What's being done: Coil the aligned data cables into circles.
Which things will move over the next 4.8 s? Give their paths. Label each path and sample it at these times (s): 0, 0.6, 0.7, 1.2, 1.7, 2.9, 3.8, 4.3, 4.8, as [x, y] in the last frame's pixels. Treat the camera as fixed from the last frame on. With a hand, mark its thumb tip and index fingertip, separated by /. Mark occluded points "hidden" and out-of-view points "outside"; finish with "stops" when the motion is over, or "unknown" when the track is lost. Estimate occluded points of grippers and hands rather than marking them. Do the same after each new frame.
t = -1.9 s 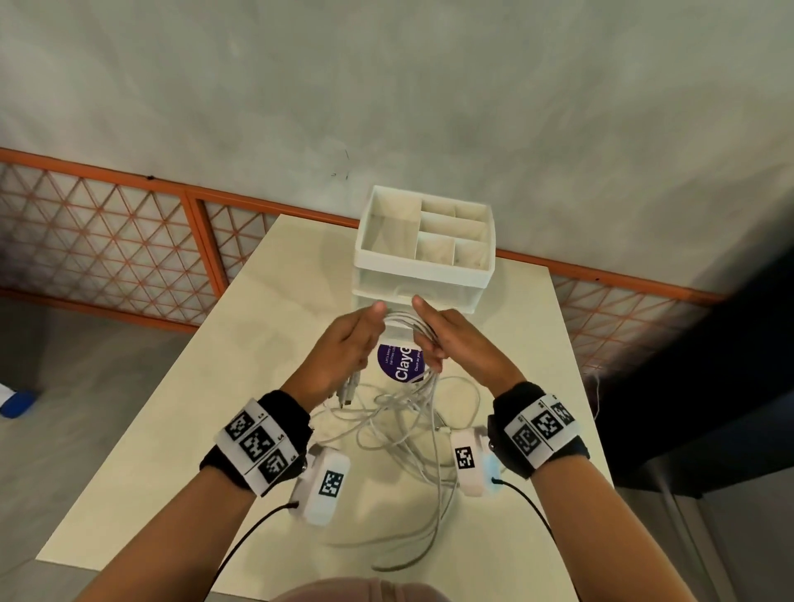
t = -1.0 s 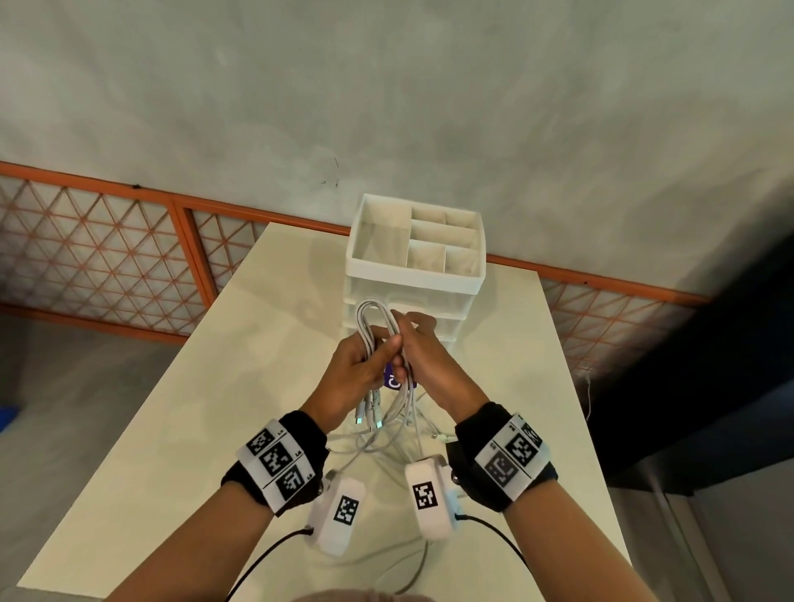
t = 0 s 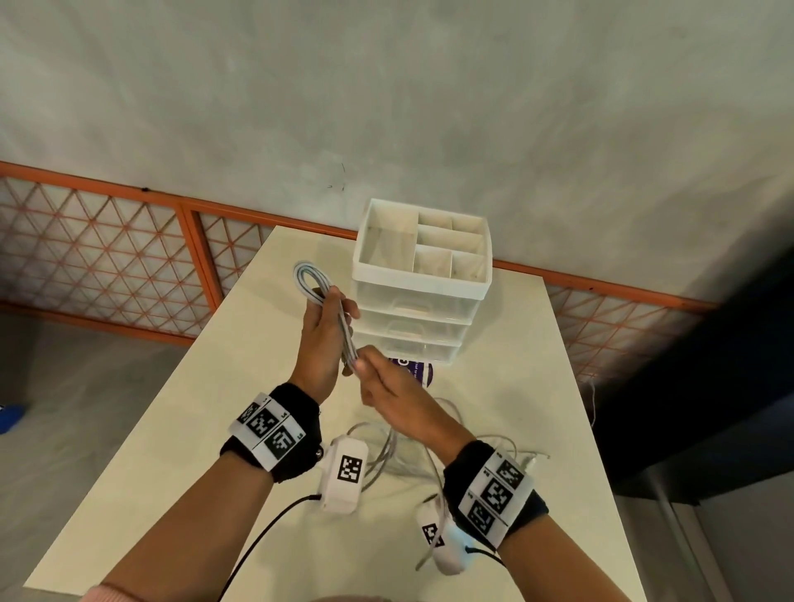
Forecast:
bundle of white data cables: [347, 345] [336, 352] [336, 352] [345, 371] [389, 362] [394, 370] [395, 363] [397, 374] [401, 360]
left hand: [335, 286]/[349, 305] [309, 269]/[317, 293] [313, 265]/[319, 292] [353, 289]/[337, 312] [403, 321]/[411, 345] [404, 343]/[404, 368] [403, 335]/[393, 361] [394, 327]/[401, 384] [412, 349]/[404, 384]
right hand: [354, 362]/[351, 377] [381, 374]/[360, 390] [376, 392]/[357, 408] [396, 376]/[396, 395] [399, 358]/[414, 341] [415, 356]/[417, 351] [433, 367]/[428, 353] [414, 336]/[412, 345] [420, 327]/[432, 322]

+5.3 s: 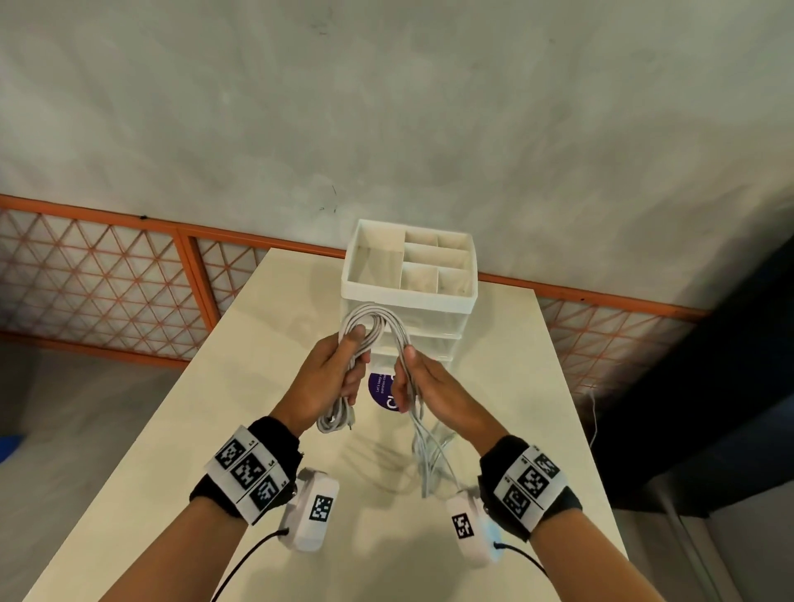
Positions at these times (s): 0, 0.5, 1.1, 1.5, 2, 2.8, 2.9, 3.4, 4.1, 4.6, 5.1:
bundle of white data cables: [366, 354] [365, 359] [335, 343] [334, 336] [310, 331] [359, 348] [363, 350] [357, 361] [368, 388] [374, 389] [368, 363]
left hand: [363, 325]/[367, 362] [381, 331]/[387, 357] [335, 301]/[357, 331] [329, 299]/[349, 317] [287, 294]/[308, 306] [363, 297]/[380, 335] [372, 302]/[398, 340] [379, 320]/[370, 371] [375, 329]/[397, 397] [396, 368]/[383, 398] [379, 328]/[380, 367]
right hand: [405, 345]/[399, 384] [384, 337]/[390, 389] [364, 367]/[372, 381] [347, 378]/[350, 380] [345, 394]/[326, 357] [382, 350]/[385, 337] [378, 353]/[387, 333] [369, 366]/[403, 343] [371, 362]/[371, 352] [378, 344]/[400, 318] [404, 325]/[395, 344]

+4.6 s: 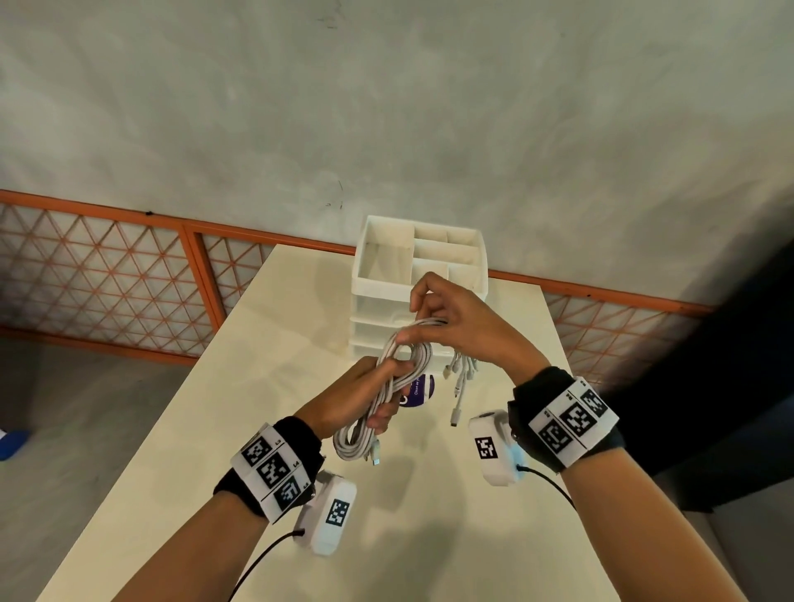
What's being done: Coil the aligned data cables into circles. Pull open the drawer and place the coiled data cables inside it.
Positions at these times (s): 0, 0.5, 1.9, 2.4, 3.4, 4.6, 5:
bundle of white data cables: [388, 385] [382, 359] [386, 364] [393, 343] [391, 392] [433, 406] [458, 402]
left hand: [410, 364]/[397, 394] [393, 324]/[394, 363] [413, 336]/[431, 326] [405, 319]/[425, 341] [385, 301]/[379, 340] [431, 353]/[426, 366] [395, 327]/[407, 344]
right hand: [393, 340]/[414, 314] [417, 322]/[409, 341] [406, 338]/[392, 307] [376, 351]/[387, 321] [368, 428]/[396, 423] [417, 391]/[431, 428] [445, 383]/[455, 419]

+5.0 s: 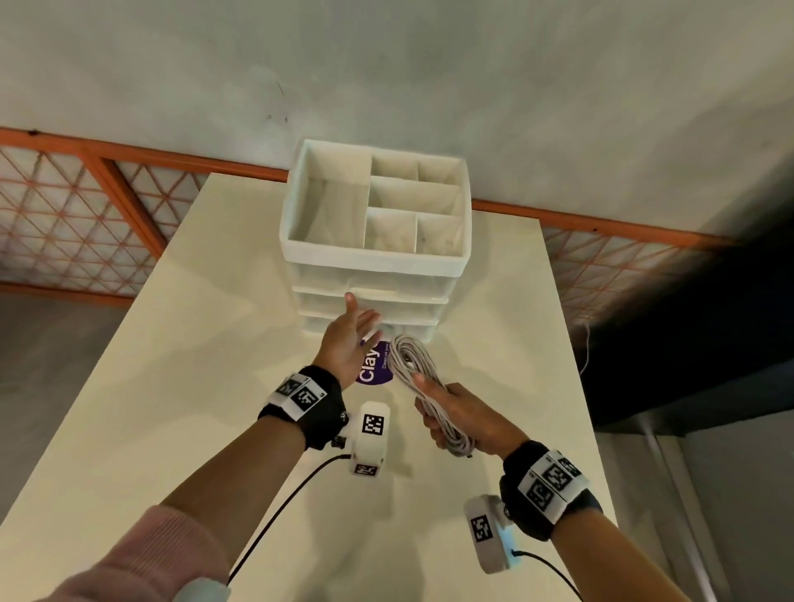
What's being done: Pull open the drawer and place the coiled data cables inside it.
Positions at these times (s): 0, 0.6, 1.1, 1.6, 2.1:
bundle of white data cables: [428, 395] [386, 328] [386, 324] [371, 304] [372, 305]
clear plastic drawer: [371, 308] [351, 349] [347, 345] stops
left hand: [351, 293]/[372, 309] [348, 345]/[372, 358] stops
right hand: [412, 373]/[425, 414] [360, 321]/[389, 353] [356, 315]/[384, 344] [360, 303]/[381, 307] [357, 314]/[406, 276]

